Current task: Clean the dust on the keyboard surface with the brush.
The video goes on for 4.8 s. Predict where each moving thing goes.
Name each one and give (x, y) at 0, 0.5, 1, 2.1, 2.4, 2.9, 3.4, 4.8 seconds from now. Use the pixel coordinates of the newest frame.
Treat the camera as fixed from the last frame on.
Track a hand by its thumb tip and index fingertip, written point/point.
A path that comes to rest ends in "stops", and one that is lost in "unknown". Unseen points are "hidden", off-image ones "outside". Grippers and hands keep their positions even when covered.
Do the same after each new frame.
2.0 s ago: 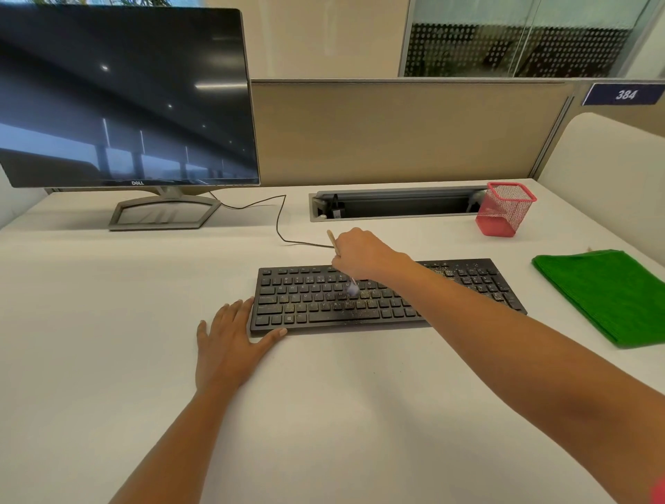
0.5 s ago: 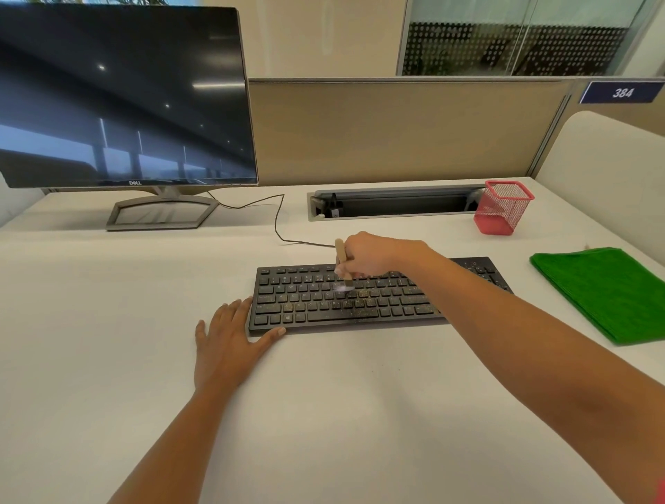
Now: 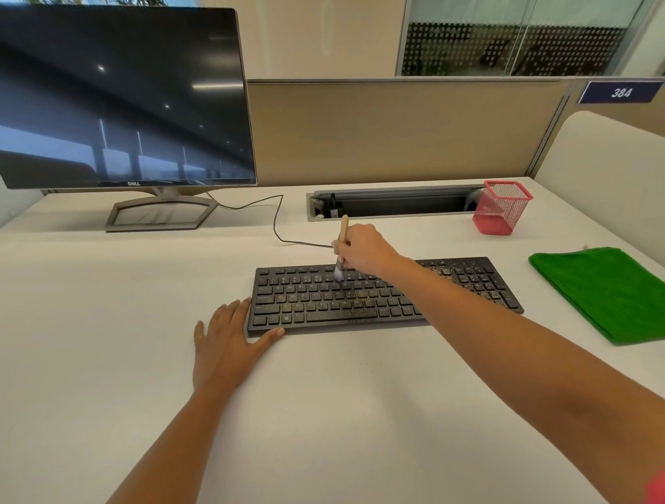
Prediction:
small wooden-handled brush: (342, 247) (354, 247) (354, 251) (352, 246) (355, 259) (359, 260) (368, 263) (363, 249)
right hand: (334, 240)/(341, 250) (347, 236)/(352, 246) (348, 243)/(352, 252) (346, 236)/(352, 248) (350, 253)/(354, 260) (353, 252)/(356, 263) (362, 250)/(365, 264) (355, 241)/(359, 253)

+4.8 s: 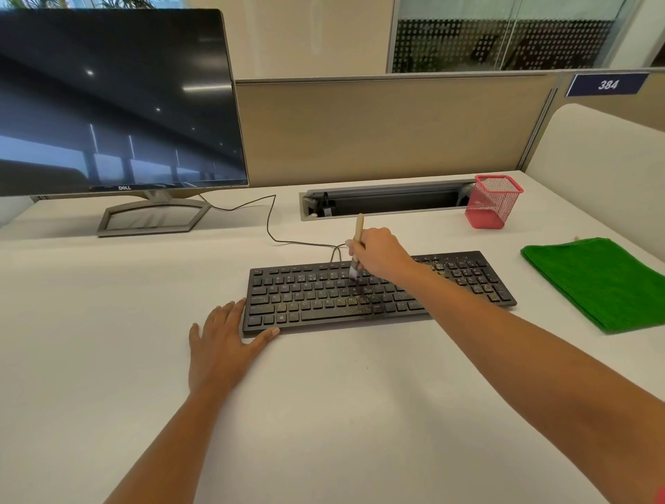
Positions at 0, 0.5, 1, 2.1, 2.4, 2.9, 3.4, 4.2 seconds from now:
small wooden-handled brush: (356, 246) (368, 246) (372, 251) (371, 249) (382, 241) (384, 238) (364, 248) (391, 254)
right hand: (347, 239)/(353, 250) (361, 239)/(366, 250) (366, 245)/(371, 255) (363, 242)/(369, 252) (376, 228)/(380, 241) (376, 227)/(379, 241) (354, 242)/(356, 255) (386, 245)/(390, 252)

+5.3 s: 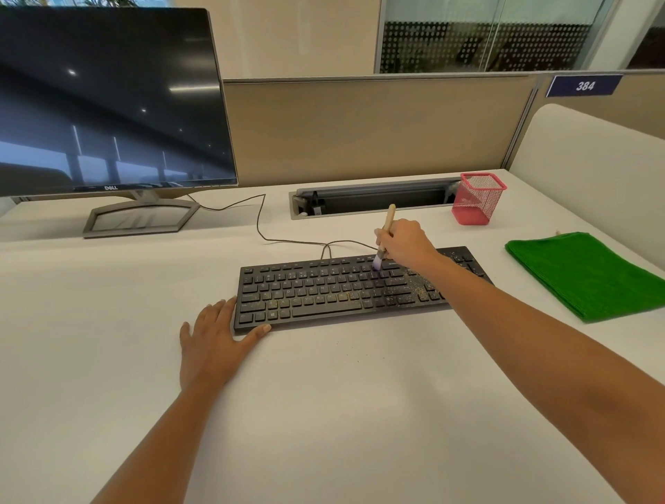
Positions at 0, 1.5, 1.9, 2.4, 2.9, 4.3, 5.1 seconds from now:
small wooden-handled brush: (384, 238) (401, 247) (406, 243) (408, 251) (409, 254) (410, 254) (394, 257)
right hand: (376, 228)/(379, 240) (392, 239)/(399, 248) (400, 233)/(405, 243) (405, 245)/(409, 252) (404, 247)/(408, 254) (404, 244)/(409, 255) (379, 250)/(383, 263)

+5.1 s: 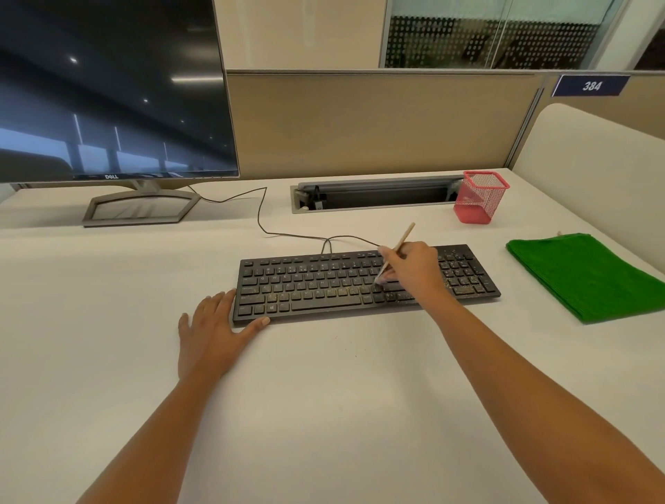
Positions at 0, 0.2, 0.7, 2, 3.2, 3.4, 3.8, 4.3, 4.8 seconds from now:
small wooden-handled brush: (395, 254) (425, 237) (401, 251) (429, 245) (405, 248) (399, 255) (403, 252) (423, 252) (416, 248)
right hand: (380, 246)/(384, 259) (415, 226)/(418, 238) (390, 242)/(392, 254) (413, 234)/(425, 246) (392, 239)/(397, 249) (382, 251)/(389, 262) (389, 246)/(396, 258) (411, 243)/(420, 250) (403, 239)/(408, 249)

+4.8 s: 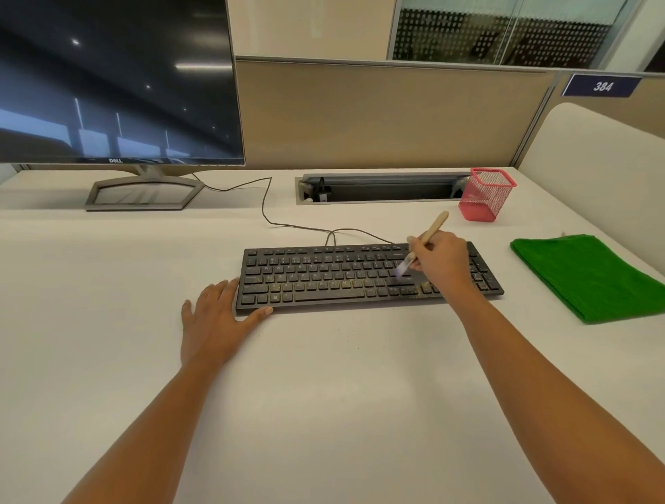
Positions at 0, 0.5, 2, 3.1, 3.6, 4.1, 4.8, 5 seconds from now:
small wooden-handled brush: (422, 243) (407, 242) (403, 246) (408, 235) (380, 245) (391, 252) (407, 241) (386, 247)
right hand: (409, 233)/(413, 244) (399, 229)/(402, 243) (397, 234)/(398, 247) (399, 225)/(408, 237) (370, 235)/(370, 250) (382, 241)/(384, 254) (397, 229)/(402, 244) (373, 240)/(378, 256)

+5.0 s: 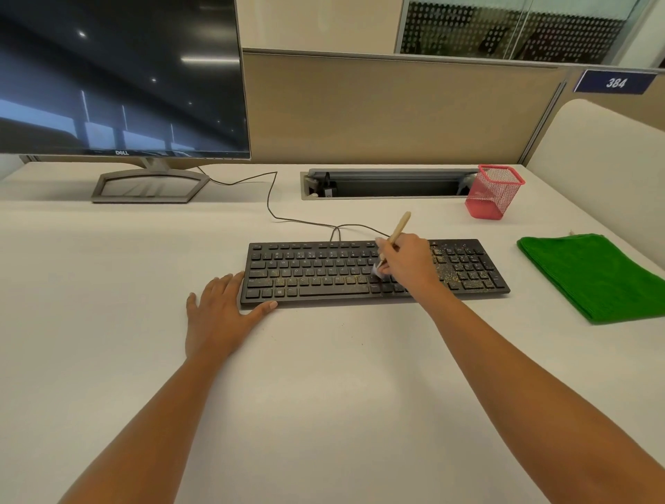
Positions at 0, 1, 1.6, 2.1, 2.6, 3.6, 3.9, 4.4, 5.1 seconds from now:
small wooden-handled brush: (392, 243) (387, 243) (376, 248) (394, 237) (385, 235) (385, 243) (393, 240) (380, 242) (387, 241)
right hand: (379, 235)/(383, 252) (375, 238)/(377, 251) (364, 249)/(373, 255) (384, 232)/(389, 232) (378, 230)/(379, 229) (378, 241)/(383, 244) (386, 237)/(389, 240) (372, 241)/(372, 241) (377, 235)/(387, 236)

